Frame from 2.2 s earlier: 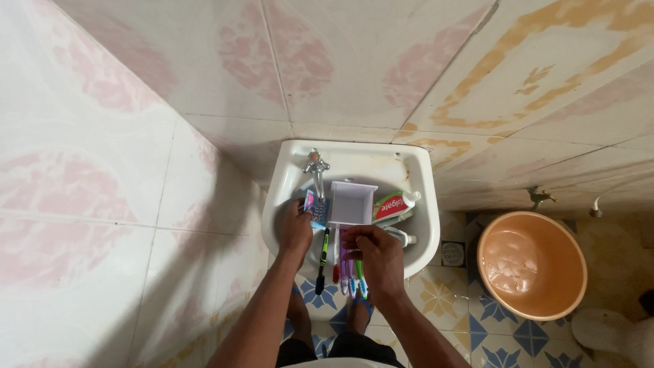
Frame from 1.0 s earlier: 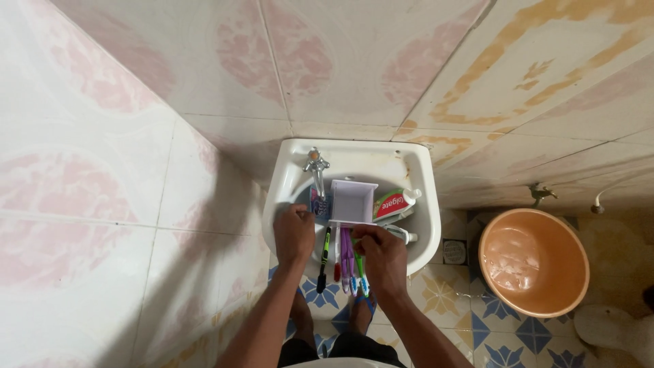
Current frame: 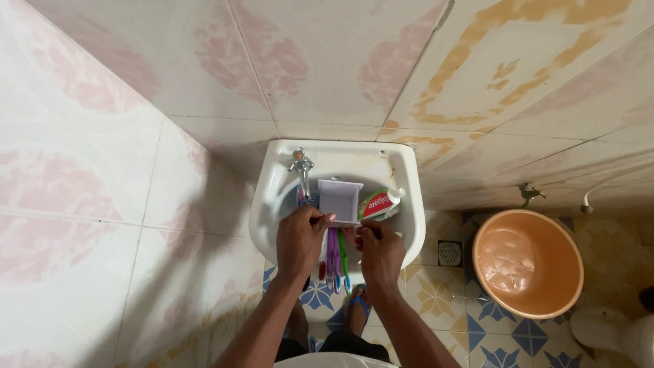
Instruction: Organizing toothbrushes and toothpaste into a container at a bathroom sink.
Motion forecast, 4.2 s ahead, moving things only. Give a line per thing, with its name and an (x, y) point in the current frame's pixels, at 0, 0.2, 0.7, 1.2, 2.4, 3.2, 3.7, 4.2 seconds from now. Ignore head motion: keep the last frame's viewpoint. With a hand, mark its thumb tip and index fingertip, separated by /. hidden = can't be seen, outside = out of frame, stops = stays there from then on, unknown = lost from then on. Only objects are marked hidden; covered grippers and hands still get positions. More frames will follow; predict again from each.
red and green Colgate toothpaste tube: (378, 203) (378, 203) (375, 205) (380, 204) (362, 206) (371, 215) (360, 215) (358, 216)
small white toothpaste cap: (401, 192) (401, 192) (399, 195) (396, 197) (390, 165) (397, 173) (369, 180) (345, 182)
left hand: (332, 217)/(323, 226) (332, 210)/(327, 225) (341, 207)/(341, 224) (333, 207)/(336, 220) (354, 215)/(352, 207) (364, 231)/(356, 220) (351, 232)/(359, 220) (352, 198)/(359, 210)
right hand: (365, 230)/(363, 223) (390, 216)/(392, 205) (390, 208)/(401, 191) (392, 203)/(397, 193) (372, 205)/(366, 190) (367, 196)/(362, 195) (346, 214)/(345, 198) (341, 221)/(359, 178)

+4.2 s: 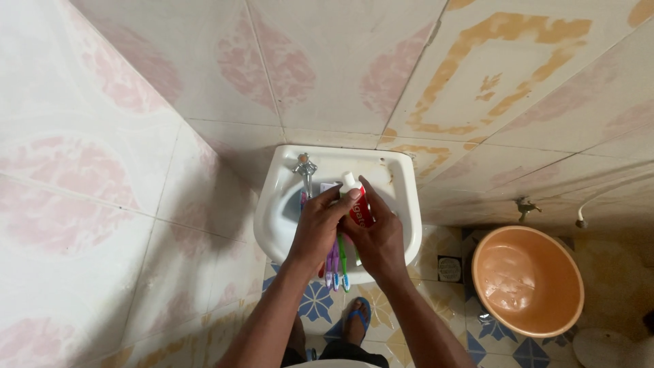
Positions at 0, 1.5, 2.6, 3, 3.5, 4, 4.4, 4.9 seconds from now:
red and green Colgate toothpaste tube: (359, 211) (352, 237) (362, 223) (362, 222) (358, 223) (356, 224) (366, 235) (374, 233)
small white toothpaste cap: (348, 179) (354, 189) (362, 186) (361, 186) (351, 191) (348, 182) (346, 184) (369, 187)
left hand: (354, 195)/(360, 208) (349, 184)/(368, 183) (352, 184)/(362, 167) (363, 195)/(371, 167) (367, 200)/(365, 177) (349, 185)/(349, 171) (336, 179)/(342, 176) (361, 182)/(367, 181)
right hand: (343, 217)/(361, 179) (339, 226)/(336, 217) (346, 218)/(354, 211) (347, 220)/(350, 210) (341, 223)/(347, 208) (339, 225)/(351, 219) (352, 218)/(357, 209) (371, 205)/(366, 198)

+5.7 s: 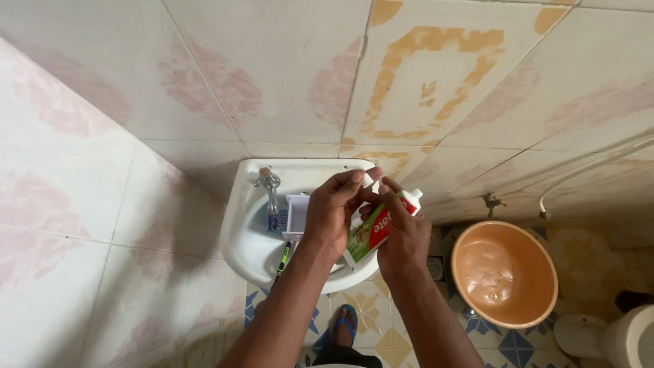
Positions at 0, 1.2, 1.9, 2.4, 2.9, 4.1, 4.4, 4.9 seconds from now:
red and green Colgate toothpaste tube: (379, 227) (390, 218) (388, 220) (386, 223) (392, 210) (387, 197) (390, 191) (372, 187)
small white toothpaste cap: (367, 180) (376, 175) (370, 179) (366, 180) hidden hidden (360, 195) (346, 186)
left hand: (357, 174)/(363, 174) (368, 173)/(373, 165) (362, 175)/(367, 169) (358, 175)/(364, 171) (362, 182)/(373, 187) (370, 176)/(382, 187) (396, 198)/(393, 177) (379, 186)/(378, 170)
right hand: (387, 188)/(380, 180) (385, 190)/(388, 175) (394, 185)/(390, 179) (392, 193)/(399, 165) (379, 198)/(375, 179) (378, 212)/(379, 173) (380, 195)/(388, 168) (362, 204)/(365, 179)

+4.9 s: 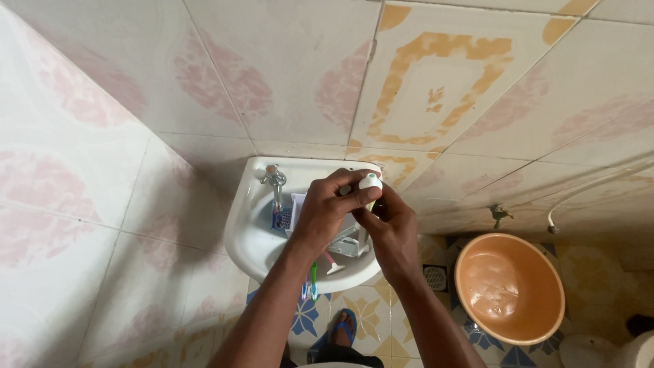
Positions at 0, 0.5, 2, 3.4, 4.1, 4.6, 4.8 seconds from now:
red and green Colgate toothpaste tube: (370, 192) (366, 194) (360, 194) (352, 191) (354, 195) (362, 198) (362, 198)
small white toothpaste cap: (344, 190) hidden (337, 189) (324, 183) (331, 188) stops
left hand: (376, 191)/(376, 176) (371, 196)/(369, 180) (368, 192)/(365, 176) (364, 186)/(347, 163) (367, 192)/(356, 173) (370, 193)/(363, 177) (368, 194)/(363, 178)
right hand: (359, 209)/(364, 185) (354, 209)/(360, 187) (352, 207)/(359, 189) (361, 214)/(381, 178) (367, 210)/(387, 169) (351, 213)/(355, 205) (352, 212)/(358, 196)

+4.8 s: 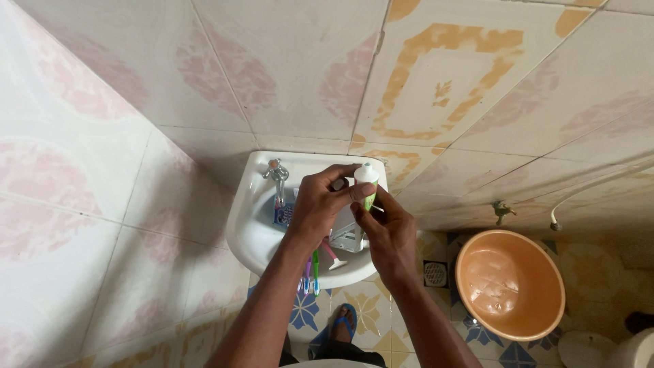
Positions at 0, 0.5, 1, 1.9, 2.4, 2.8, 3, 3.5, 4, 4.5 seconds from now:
left hand: (372, 188)/(366, 172) (371, 184)/(364, 166) (365, 183)/(363, 167) (370, 180)/(371, 171) (375, 186)/(366, 165) (371, 196)/(367, 164) (368, 197)/(365, 166) (376, 204)/(371, 179) (330, 177)/(340, 168) (330, 167)/(341, 158)
right hand: (355, 206)/(361, 190) (367, 200)/(366, 194) (359, 206)/(373, 181) (360, 199)/(359, 192) (364, 200)/(374, 182) (366, 203)/(368, 195) (366, 208)/(371, 190) (354, 205)/(355, 197) (361, 198)/(361, 199) (350, 215)/(358, 186)

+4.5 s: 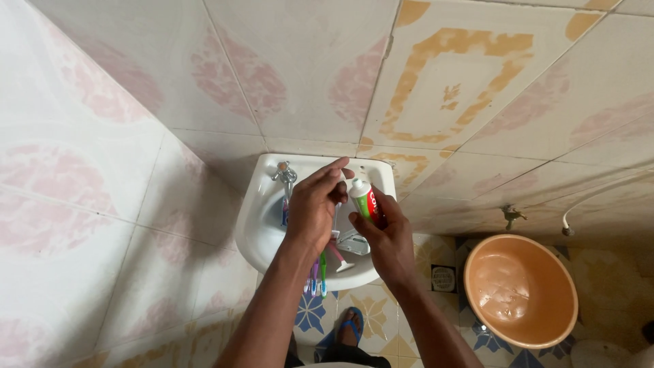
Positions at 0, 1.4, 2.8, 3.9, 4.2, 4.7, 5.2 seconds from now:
small white toothpaste cap: (342, 176) (362, 183) stops
left hand: (336, 169)/(347, 160) (356, 182)/(364, 174) (362, 179)/(362, 173) (367, 179)/(363, 175) (361, 180)/(367, 174) (357, 177)/(360, 164) (366, 183)/(365, 174)
right hand: (355, 216)/(364, 188) (358, 217)/(375, 195) (362, 212)/(369, 193) (362, 215)/(371, 193) (364, 215)/(372, 192) (363, 215)/(373, 192) (359, 218)/(367, 195)

